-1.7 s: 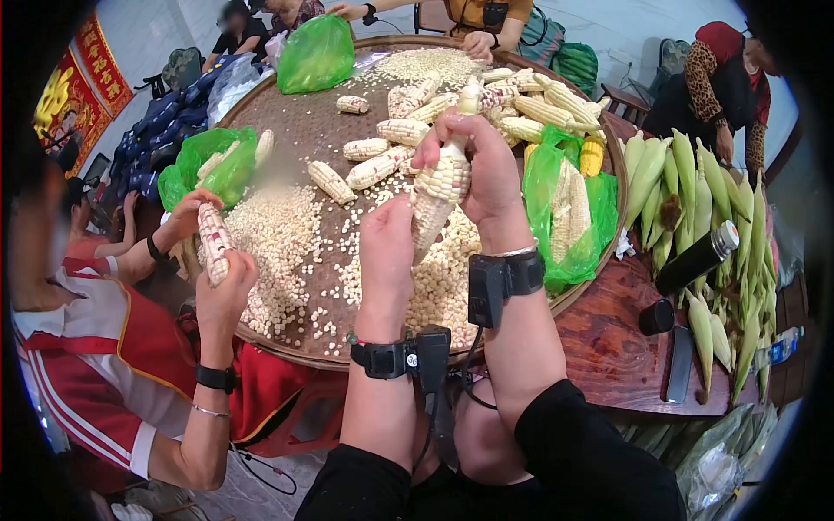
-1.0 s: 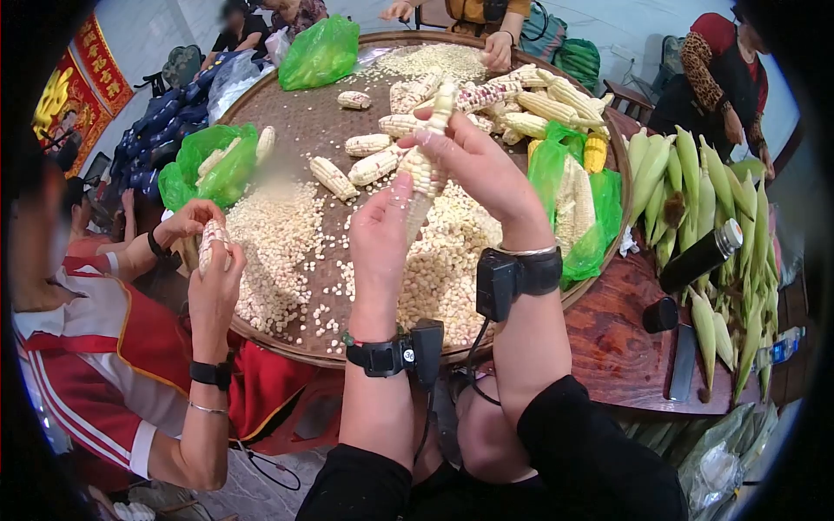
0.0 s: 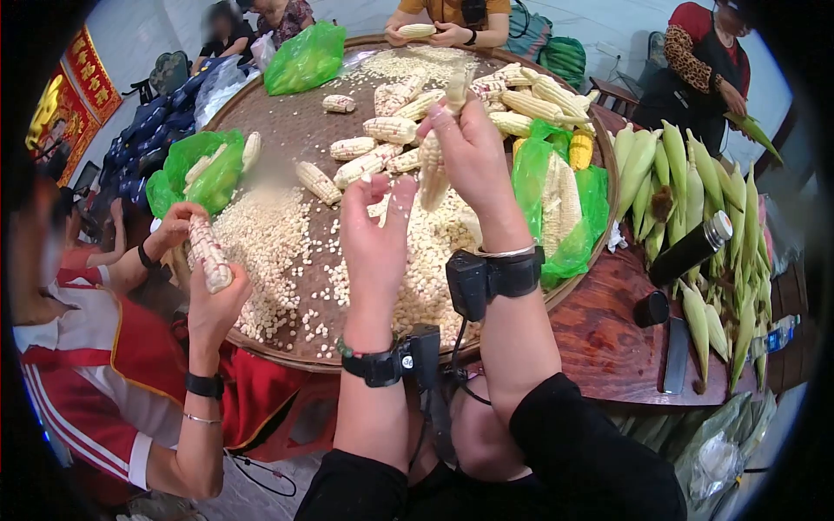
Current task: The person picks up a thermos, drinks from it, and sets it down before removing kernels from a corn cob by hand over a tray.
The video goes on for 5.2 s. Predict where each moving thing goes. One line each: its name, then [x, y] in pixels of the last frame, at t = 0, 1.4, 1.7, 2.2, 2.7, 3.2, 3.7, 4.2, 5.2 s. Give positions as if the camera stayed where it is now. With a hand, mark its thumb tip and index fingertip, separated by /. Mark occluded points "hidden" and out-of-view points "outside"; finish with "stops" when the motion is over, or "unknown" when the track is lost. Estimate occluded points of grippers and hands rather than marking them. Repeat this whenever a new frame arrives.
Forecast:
partly shelled white corn cob: [440, 146] [481, 139] [460, 145] [436, 164] [418, 170] [412, 174] [417, 175] [408, 178] [407, 179]
left hand: [404, 182]/[395, 185] [468, 235]/[449, 200] [395, 191]/[388, 184] [414, 190]/[421, 181] [403, 192]/[412, 187] [391, 195]/[405, 186] [395, 194]/[408, 188] [395, 195]/[405, 189] [389, 199]/[403, 189]
right hand: [433, 110]/[433, 116] [500, 96]/[493, 99] [477, 95]/[464, 99] [439, 112]/[422, 119] [418, 117]/[404, 130] [408, 124]/[398, 136] [413, 125]/[401, 136] [405, 130]/[396, 146] [404, 137]/[394, 149]

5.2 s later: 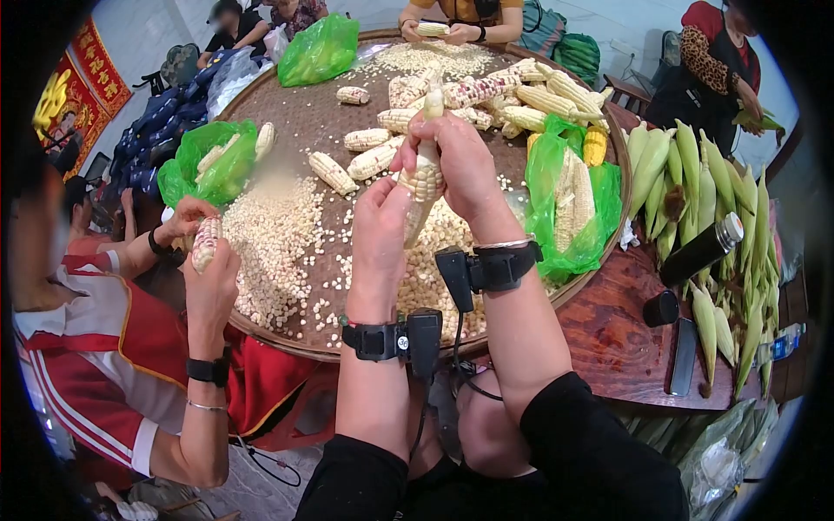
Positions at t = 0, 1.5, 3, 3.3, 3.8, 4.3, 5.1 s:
partly shelled white corn cob: [422, 169] [433, 166] [391, 137] [391, 135] [392, 135] [387, 135] [385, 133]
left hand: [403, 189]/[418, 180] [416, 193]/[424, 183] [400, 178]/[405, 171] [394, 176]/[404, 172] stops
right hand: [420, 126]/[410, 139] [440, 119]/[424, 131] [404, 161]/[399, 112] [411, 149]/[401, 113] [403, 153]/[396, 112] [403, 155]/[397, 113] [409, 143]/[395, 108]

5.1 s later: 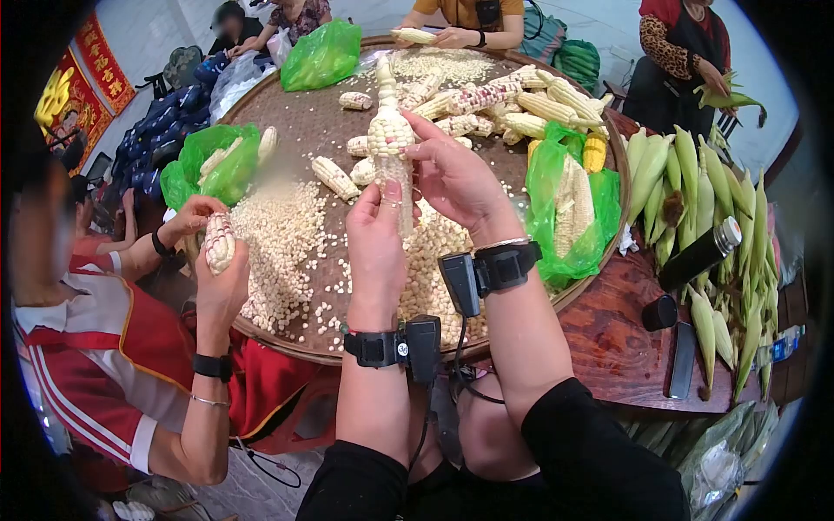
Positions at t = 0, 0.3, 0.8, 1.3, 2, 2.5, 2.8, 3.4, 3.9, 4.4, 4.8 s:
partly shelled white corn cob: [390, 139] [392, 140] [403, 158] [410, 162] [410, 161] [407, 168] stops
left hand: [392, 182]/[407, 179] [390, 182]/[406, 176] [411, 180]/[410, 176] [410, 185]/[410, 182] [410, 183]/[404, 175] [408, 193]/[406, 186] [389, 199]/[395, 188] [404, 188]/[407, 185] [381, 198]/[391, 184] [415, 189]/[395, 181] [394, 197]/[385, 182]
right hand: [413, 149]/[399, 114] [415, 150]/[397, 115] [414, 134]/[395, 143] [415, 137]/[398, 143] [409, 134]/[402, 139] [403, 138]/[393, 140] [405, 137]/[395, 136] [406, 138]/[398, 140] [402, 140]/[396, 141] [407, 137]/[400, 138] [401, 144]/[400, 146]

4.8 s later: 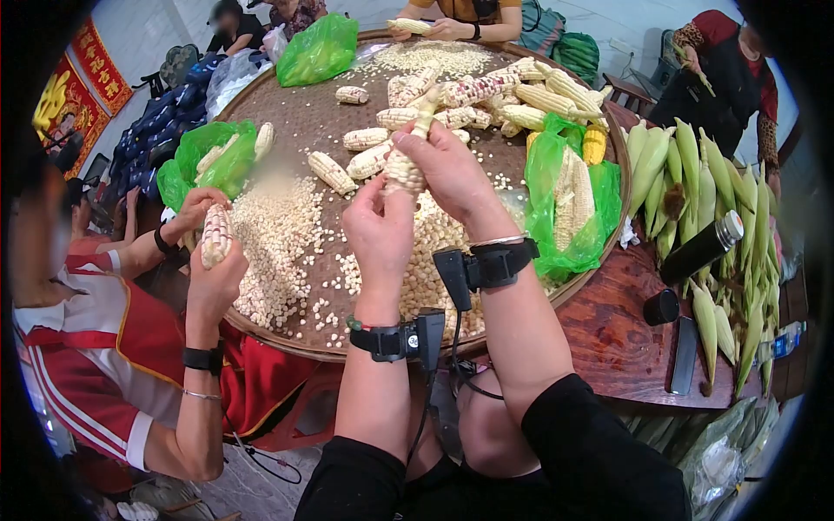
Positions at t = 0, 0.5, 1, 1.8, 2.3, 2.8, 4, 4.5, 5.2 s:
partly shelled white corn cob: [407, 165] [412, 165] [403, 174] [416, 166] [414, 169] [414, 170] [421, 169] [427, 162] [417, 172]
left hand: [389, 190]/[381, 175] [399, 177]/[397, 172] [384, 184]/[401, 178] [404, 180]/[410, 172] [406, 183]/[405, 167] [403, 187]/[400, 173] [406, 191]/[395, 173] [418, 181]/[408, 170] [408, 189]/[397, 178]
right hand: [396, 136]/[395, 138] [415, 127]/[397, 141] [400, 136]/[391, 146] [416, 127]/[406, 137] [413, 131]/[403, 139] [409, 136]/[401, 142] [422, 129]/[414, 138] [430, 123]/[422, 134] [416, 133]/[408, 134]

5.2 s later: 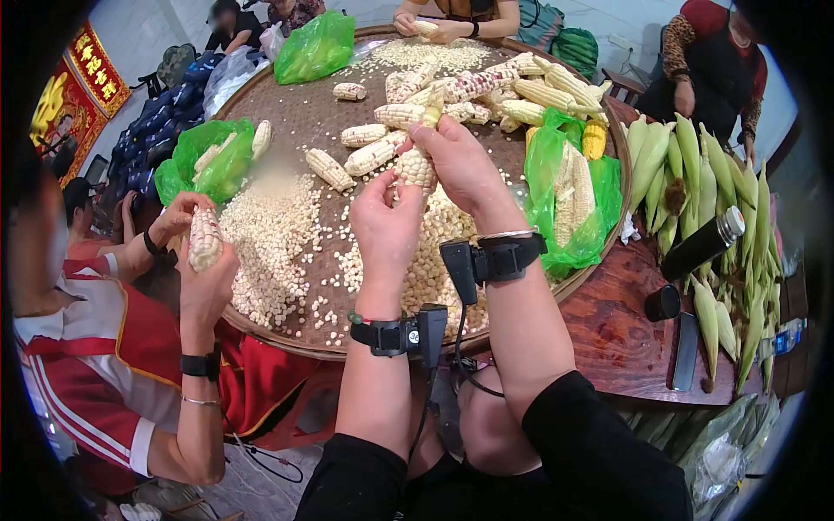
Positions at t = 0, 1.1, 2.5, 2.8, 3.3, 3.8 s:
left hand: [406, 185]/[395, 174] [411, 192]/[395, 170] [397, 186]/[400, 172] [434, 188]/[423, 172] [410, 193]/[410, 173] [423, 181]/[415, 173]
right hand: [414, 129]/[406, 130] [421, 121]/[414, 127] [424, 116]/[411, 125] [430, 111]/[418, 118] [421, 113]/[411, 120] [424, 116]/[417, 121]

